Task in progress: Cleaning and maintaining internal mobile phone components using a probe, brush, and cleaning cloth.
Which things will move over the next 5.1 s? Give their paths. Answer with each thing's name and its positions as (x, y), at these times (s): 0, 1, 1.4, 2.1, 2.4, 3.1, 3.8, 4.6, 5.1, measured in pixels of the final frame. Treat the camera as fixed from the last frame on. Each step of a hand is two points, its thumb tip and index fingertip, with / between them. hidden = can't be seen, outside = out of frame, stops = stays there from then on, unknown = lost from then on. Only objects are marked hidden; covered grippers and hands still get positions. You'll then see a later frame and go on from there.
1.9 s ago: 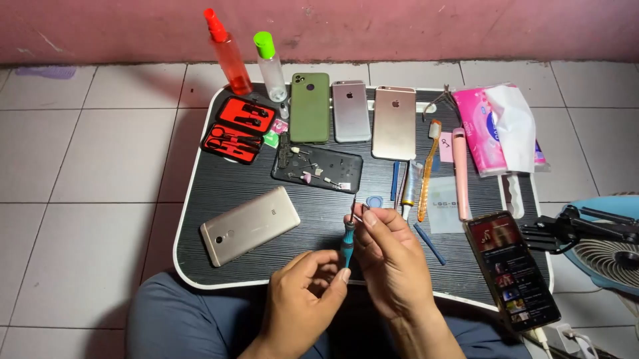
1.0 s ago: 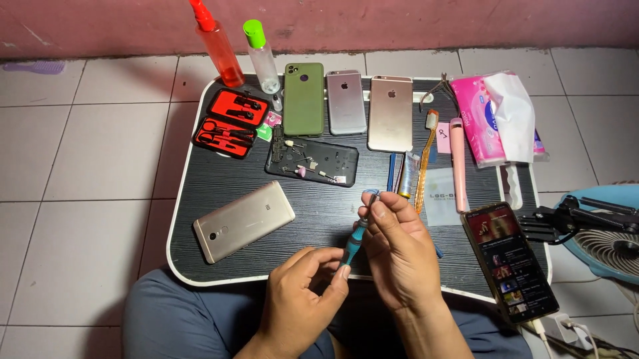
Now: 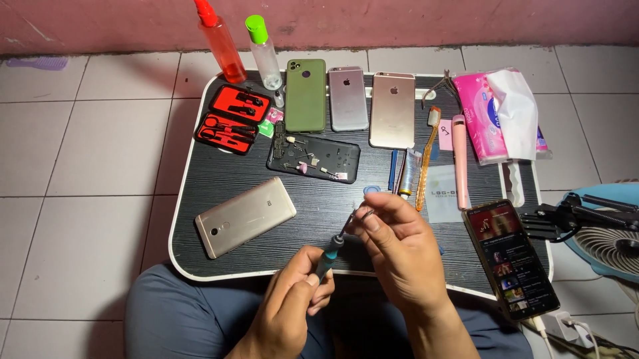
teal precision screwdriver: (330, 254) (307, 261) (311, 270) (315, 265) (325, 282) (340, 212) (426, 188) stops
small metal phone component: (366, 214) (348, 258) (347, 262) (347, 255) (349, 257) (478, 182) (326, 181) (283, 163) (279, 164)
metal nippers: (444, 84) (444, 84) (444, 84) (444, 84) (444, 84) (444, 84) (444, 84) (444, 84) (433, 92)
left hand: (313, 280)/(333, 285) (340, 267)/(347, 250) (339, 270)/(348, 249) (337, 266)/(335, 256) (343, 266)/(338, 258) (335, 226)/(329, 213) (321, 182)/(334, 188) (273, 170)/(283, 160) (270, 169)/(279, 161)
right hand: (367, 219)/(367, 200) (355, 261)/(369, 241) (358, 260)/(357, 257) (358, 259)/(351, 251) (355, 260)/(358, 254) (487, 184)/(495, 179) (339, 201)/(343, 172) (430, 152)/(438, 164) (425, 93)/(442, 98)

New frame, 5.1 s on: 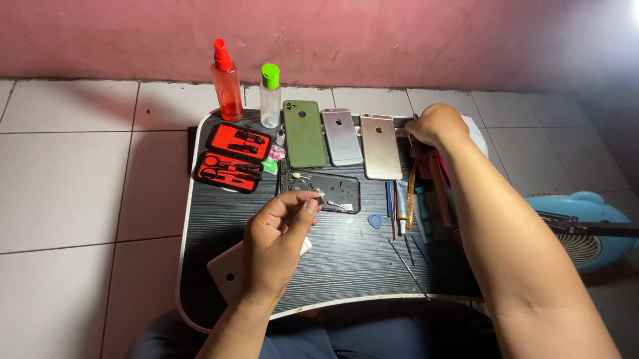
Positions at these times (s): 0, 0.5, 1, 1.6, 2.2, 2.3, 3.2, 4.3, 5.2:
small metal phone component: (318, 200) (360, 230) (399, 253) (351, 223) (355, 232) (358, 234) (370, 241) (378, 235) (363, 238)
metal nippers: (412, 130) (403, 181) (385, 232) (401, 234) (374, 245) (373, 246) (378, 247) (369, 243) (427, 205)
left hand: (312, 205)/(316, 197) (352, 233)/(357, 229) (392, 253)/(394, 254) (347, 230)/(345, 222) (353, 237)/(351, 232) (355, 240)/(354, 233) (366, 244)/(366, 240) (370, 237)/(369, 230) (362, 243)/(372, 230)
right hand: (408, 131)/(424, 136) (435, 180)/(441, 197) (405, 238)/(395, 253) (416, 251)/(395, 275) (374, 258)/(371, 239) (372, 258)/(370, 239) (376, 251)/(380, 239) (371, 251)/(375, 280) (428, 205)/(446, 214)

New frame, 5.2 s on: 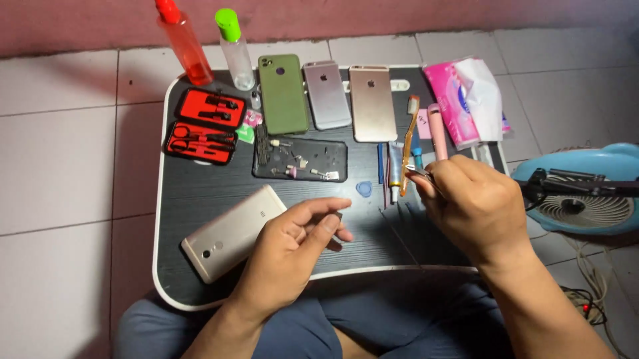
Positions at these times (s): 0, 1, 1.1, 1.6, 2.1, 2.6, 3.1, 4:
small metal phone component: (337, 214) hidden hidden hidden hidden hidden hidden (316, 195)
metal nippers: (417, 173) (431, 104) (429, 101) (429, 85) (411, 81) hidden hidden (369, 204)
left hand: (335, 221)/(349, 205) (301, 205)/(304, 197) (301, 205)/(303, 195) (302, 206)/(303, 194) (298, 201)/(298, 191) (297, 202)/(298, 192) (298, 202)/(299, 190) (310, 200)/(316, 191)
right hand: (416, 173)/(437, 183) (452, 100)/(455, 97) (434, 105)/(448, 93) (437, 94)/(435, 81) (420, 86)/(414, 79) (419, 86)/(406, 84) (419, 85)/(405, 86) (344, 203)/(348, 199)

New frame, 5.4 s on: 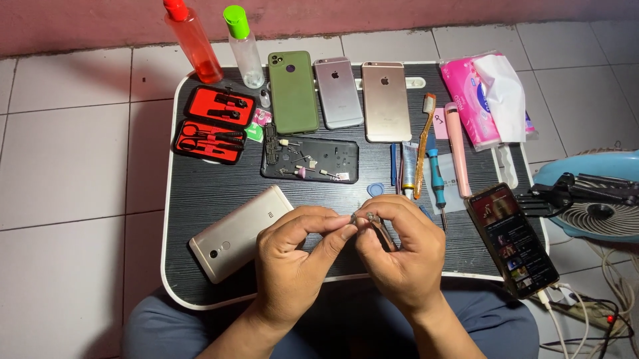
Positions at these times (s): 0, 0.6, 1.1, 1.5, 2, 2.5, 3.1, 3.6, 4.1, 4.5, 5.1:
teal precision screwdriver: (436, 182) (436, 182) (436, 182) (436, 182) (436, 182) (436, 182) (436, 182) (439, 177) (423, 207) (411, 199) (409, 200)
small metal phone component: (353, 219) (335, 208) (322, 199) (324, 204) (328, 208) (354, 214) (358, 217) (355, 216) (347, 205) (352, 208) (354, 213)
metal nippers: (377, 225) (425, 65) (431, 40) (418, 63) (425, 83) (433, 88) stops
left hand: (353, 229)/(348, 221) (334, 216)/(335, 206) (316, 206)/(321, 192) (319, 210)/(323, 200) (323, 208)/(326, 192) (351, 223)/(349, 203) (352, 222)/(350, 215) (353, 221)/(354, 215) (343, 212)/(347, 198) (352, 222)/(353, 202) (356, 224)/(355, 208)
right hand: (364, 222)/(361, 220) (432, 68)/(440, 67) (435, 46)/(432, 56) (424, 53)/(440, 64) (438, 67)/(447, 74) (424, 230)/(427, 222) (448, 221)/(450, 222) (429, 197)/(449, 189) (410, 216)/(425, 200) (401, 209)/(412, 192) (404, 206)/(412, 192)

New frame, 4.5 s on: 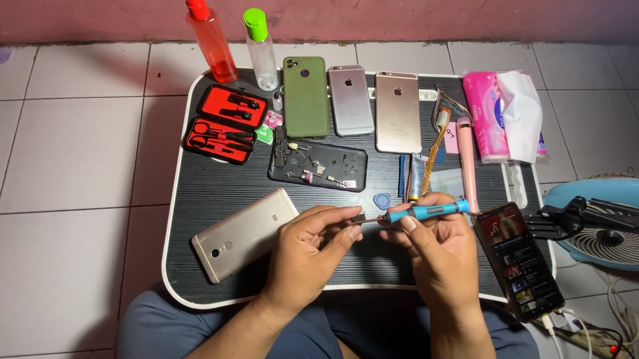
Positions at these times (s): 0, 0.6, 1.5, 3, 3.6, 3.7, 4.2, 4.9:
teal precision screwdriver: (419, 212) (417, 213) (419, 218) (413, 218) (436, 212) (435, 219) (469, 241) (463, 227)
small metal phone component: (358, 217) (359, 222) (353, 220) (358, 219) (377, 213) (377, 214) (431, 209) (452, 192)
gold Xiaomi phone: (245, 235) (245, 235) (245, 235) (245, 235) (245, 235) (245, 235) (255, 266) (272, 242)
left hand: (358, 231)/(360, 211) (362, 234)/(362, 218) (343, 216)/(359, 218) (356, 228)/(358, 211) (292, 221)/(269, 185) (275, 239)/(254, 192) (277, 252)/(264, 203) (283, 248)/(267, 194)
right hand: (407, 221)/(419, 205) (410, 219)/(419, 205) (410, 219)/(421, 210) (402, 226)/(416, 211) (422, 216)/(474, 188) (429, 218)/(470, 204) (466, 249)/(479, 253) (412, 305)/(431, 276)

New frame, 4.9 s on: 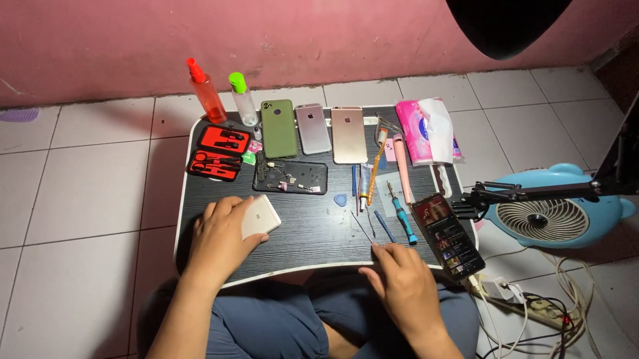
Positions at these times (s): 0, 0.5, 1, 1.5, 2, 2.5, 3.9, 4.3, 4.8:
long thin metal probe: (365, 233) (407, 228) (384, 211) (383, 213) (383, 194) (387, 181) (328, 197) stops
gold Xiaomi phone: (252, 220) (248, 227) (249, 227) (247, 228) (248, 227) (246, 227) (234, 228) (224, 228) (237, 228)
left hand: (265, 238)/(251, 199) (264, 242)/(256, 216) (273, 241)/(256, 216) (270, 241)/(257, 214) (270, 241)/(258, 214) (270, 242)/(258, 216) (261, 247)/(248, 233) (258, 247)/(249, 226) (257, 246)/(250, 228)
right hand: (362, 270)/(374, 247) (410, 233)/(416, 227) (386, 222)/(390, 217) (384, 229)/(388, 224) (387, 208)/(398, 199) (394, 193)/(401, 196) (234, 170)/(238, 166) (230, 169)/(237, 165) (230, 174)/(238, 171)

